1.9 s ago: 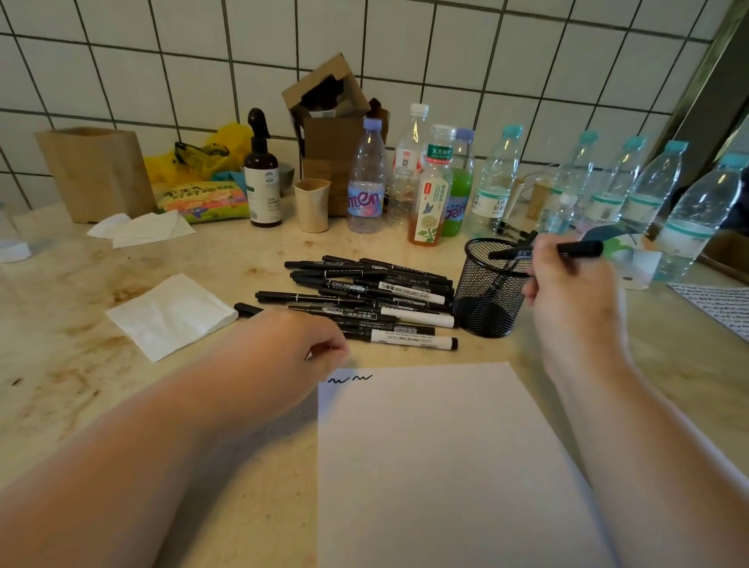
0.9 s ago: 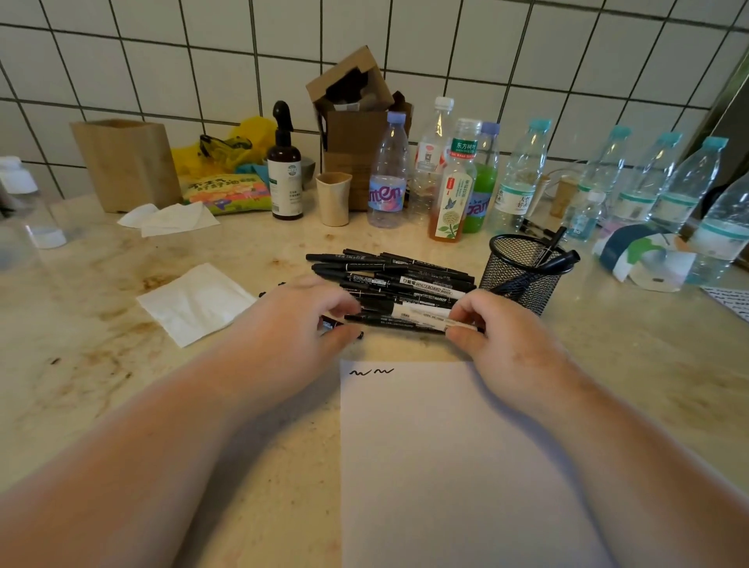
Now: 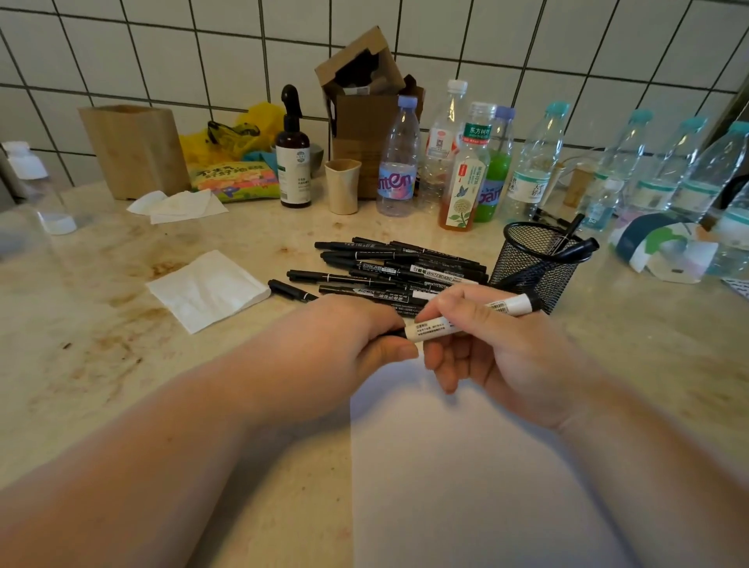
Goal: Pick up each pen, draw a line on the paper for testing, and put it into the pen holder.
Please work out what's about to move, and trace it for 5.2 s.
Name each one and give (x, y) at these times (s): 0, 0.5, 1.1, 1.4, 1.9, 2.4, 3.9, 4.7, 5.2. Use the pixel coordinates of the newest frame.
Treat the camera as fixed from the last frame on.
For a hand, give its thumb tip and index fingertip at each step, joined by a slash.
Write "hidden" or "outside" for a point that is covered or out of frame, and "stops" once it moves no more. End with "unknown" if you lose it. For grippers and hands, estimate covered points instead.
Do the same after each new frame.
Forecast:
white marker with black cap: (459, 320) (535, 311) (469, 330) (468, 332) (497, 313) (454, 318) (549, 250) stops
slim black twin-tip pen: (314, 301) (314, 301) (314, 301) (314, 301) (314, 301) (314, 301) (327, 309) (426, 312) (446, 311)
left hand: (416, 340)/(402, 346) (381, 331)/(352, 354) (377, 335)/(381, 332) (379, 339)/(382, 335) (385, 338)/(387, 325) (394, 340)/(390, 338) (337, 306)/(354, 298) (396, 330)/(395, 318) (403, 343)/(402, 336)
right hand: (441, 295)/(418, 323) (505, 302)/(489, 318) (435, 328)/(432, 344) (434, 331)/(430, 345) (462, 303)/(461, 322) (446, 310)/(433, 313) (575, 235)/(610, 207) (446, 306)/(435, 297) (461, 293)/(444, 300)

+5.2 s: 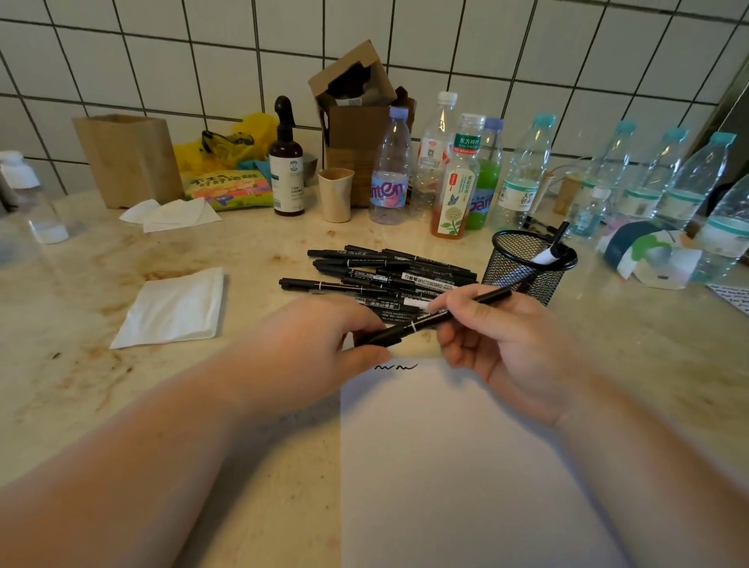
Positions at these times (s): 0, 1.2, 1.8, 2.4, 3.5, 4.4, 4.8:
slim black twin-tip pen: (433, 319) (481, 330) (491, 327) (477, 318) (485, 288) (540, 266) (540, 266)
thick black marker: (396, 316) (396, 316) (396, 316) (396, 316) (396, 316) (402, 318) (409, 334)
left hand: (393, 350)/(392, 344) (379, 350)/(376, 353) (388, 351)/(385, 356) (394, 348)/(397, 345) (415, 343)/(410, 330) (362, 325)/(372, 297) (371, 328)/(374, 323)
right hand: (448, 301)/(432, 308) (445, 334)/(431, 344) (460, 337)/(452, 347) (463, 303)/(437, 317) (479, 269)/(467, 279) (480, 285)/(490, 284) (445, 341)/(430, 315)

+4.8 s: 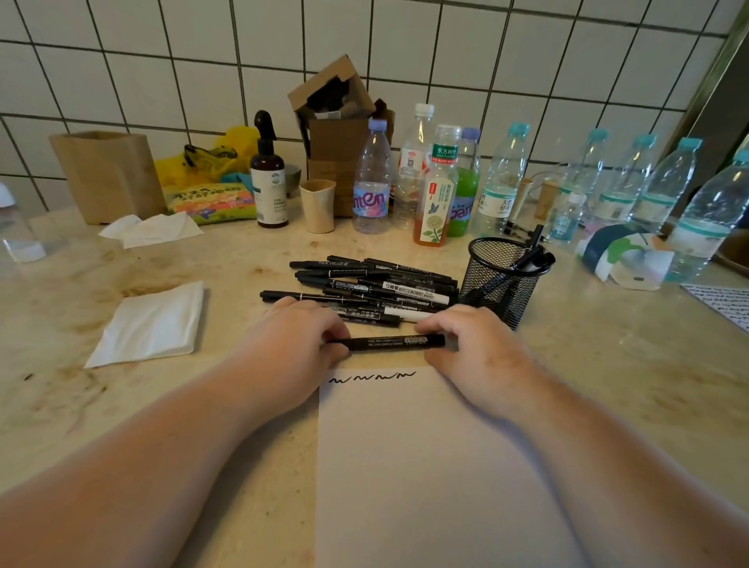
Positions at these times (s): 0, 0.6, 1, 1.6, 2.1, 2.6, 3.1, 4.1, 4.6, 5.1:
thick black marker: (390, 343) (432, 327) (450, 337) (455, 330) (460, 323) (477, 324) (470, 333) (478, 321) (436, 329) (417, 338)
left hand: (351, 338)/(354, 333) (389, 353)/(383, 353) (397, 371)/(374, 393) (406, 359)/(394, 384) (404, 335)/(388, 365) (382, 370)/(367, 379) (374, 385)/(364, 371) (376, 376)/(365, 376) (378, 357)/(374, 357) (362, 345)/(357, 367)
right hand: (426, 348)/(410, 323) (414, 311)/(398, 328) (411, 338)/(415, 358) (413, 328)/(415, 354) (419, 313)/(416, 339) (440, 318)/(435, 337) (434, 335)/(431, 351) (437, 312)/(446, 330) (427, 315)/(419, 324) (416, 343)/(403, 327)

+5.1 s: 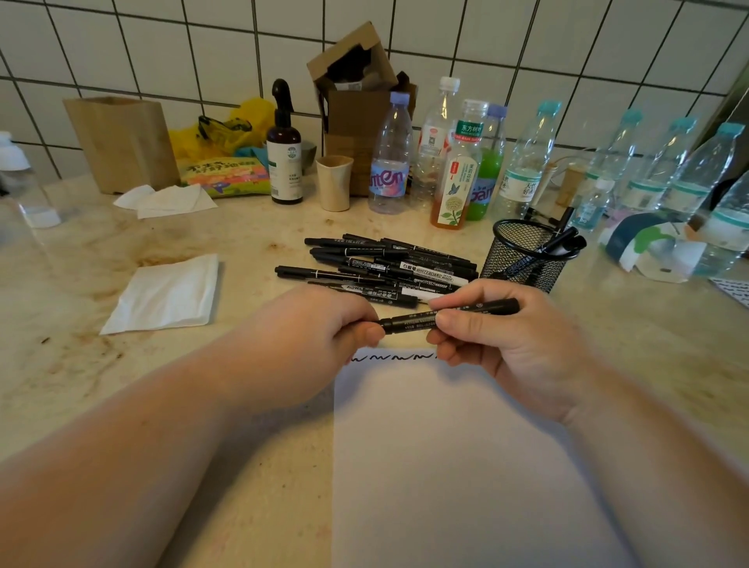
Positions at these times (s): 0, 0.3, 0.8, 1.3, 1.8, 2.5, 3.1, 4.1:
thick black marker: (441, 317) (449, 314) (453, 315) (590, 232) (527, 249) stops
thick black marker: (364, 293) (364, 293) (364, 293) (366, 293) (361, 304) (424, 313) (453, 300) (519, 285)
left hand: (382, 322)/(375, 345) (389, 318)/(394, 334) (392, 315)/(400, 340) (354, 303)/(367, 274) (340, 295)/(351, 271) (397, 320)/(396, 309) (411, 320)/(392, 330) (393, 352)/(379, 364)
right hand: (441, 322)/(426, 306) (448, 318)/(432, 302) (438, 319)/(436, 304) (587, 219)/(583, 219) (571, 221)/(602, 199) (437, 297)/(429, 302) (460, 269)/(437, 290) (472, 269)/(467, 287)

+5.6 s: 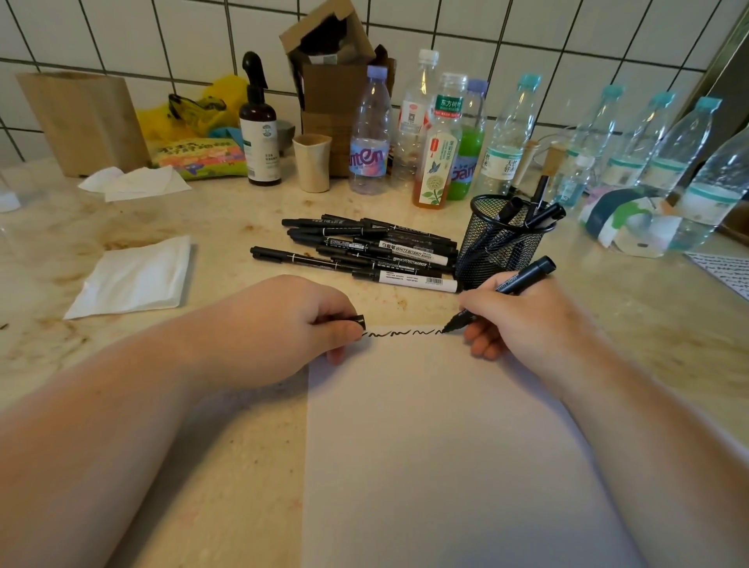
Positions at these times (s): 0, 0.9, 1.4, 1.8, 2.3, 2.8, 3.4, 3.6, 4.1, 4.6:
thick black marker: (500, 295) (459, 291) (430, 303) (431, 306) (442, 305) (518, 221) (524, 207) (516, 216) stops
white marker with black cap: (406, 279) (406, 279) (406, 279) (406, 279) (406, 279) (406, 279) (406, 279) (406, 279) (405, 282) (403, 297)
left hand: (363, 325)/(351, 344) (371, 316)/(366, 327) (371, 305)/(367, 320) (373, 307)/(364, 331) (380, 307)/(383, 326) (380, 294)/(393, 272) (376, 307)/(377, 292) (370, 313)/(370, 305) (372, 358)/(363, 311) (366, 295)/(372, 260)
right hand: (461, 299)/(467, 314) (460, 279)/(439, 283) (437, 308)/(419, 290) (438, 311)/(422, 296) (443, 308)/(428, 292) (546, 240)/(538, 229) (557, 175)/(564, 159) (534, 184)/(538, 164) (442, 290)/(427, 286) (441, 305)/(432, 303)

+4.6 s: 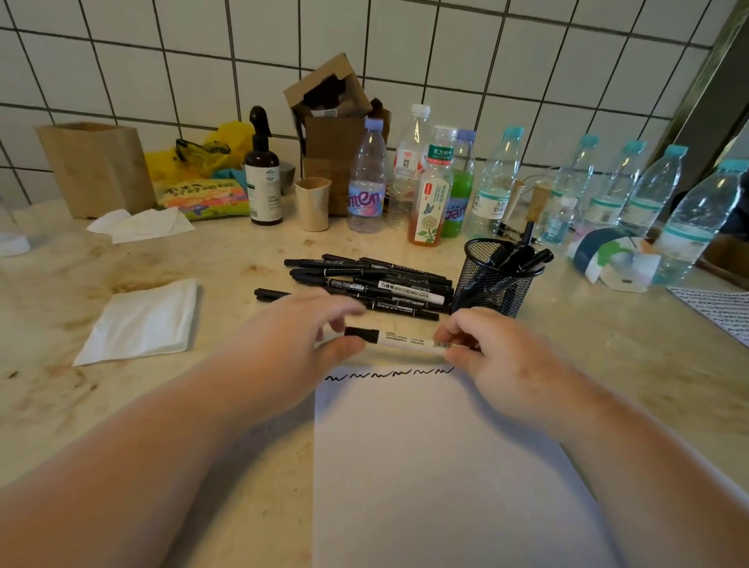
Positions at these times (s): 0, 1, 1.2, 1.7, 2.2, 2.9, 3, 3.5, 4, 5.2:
white marker with black cap: (404, 340) (521, 317) (517, 315) (504, 332) (513, 330) (468, 330) (460, 332) (435, 345) (433, 348) (503, 274)
left hand: (369, 340)/(373, 304) (366, 364)/(357, 376) (378, 371)/(364, 375) (382, 391)/(376, 382) (383, 388)/(380, 377) (390, 371)/(381, 365) (391, 370)/(381, 361) (379, 350)/(375, 355) (378, 349)/(374, 363) (374, 351)/(366, 360)
right hand: (440, 345)/(432, 344) (500, 304)/(491, 323) (470, 305)/(470, 328) (472, 342)/(474, 350) (484, 338)/(486, 348) (465, 311)/(435, 326) (458, 318)/(440, 327) (434, 350)/(420, 331) (435, 350)/(425, 339) (556, 238)/(551, 225)

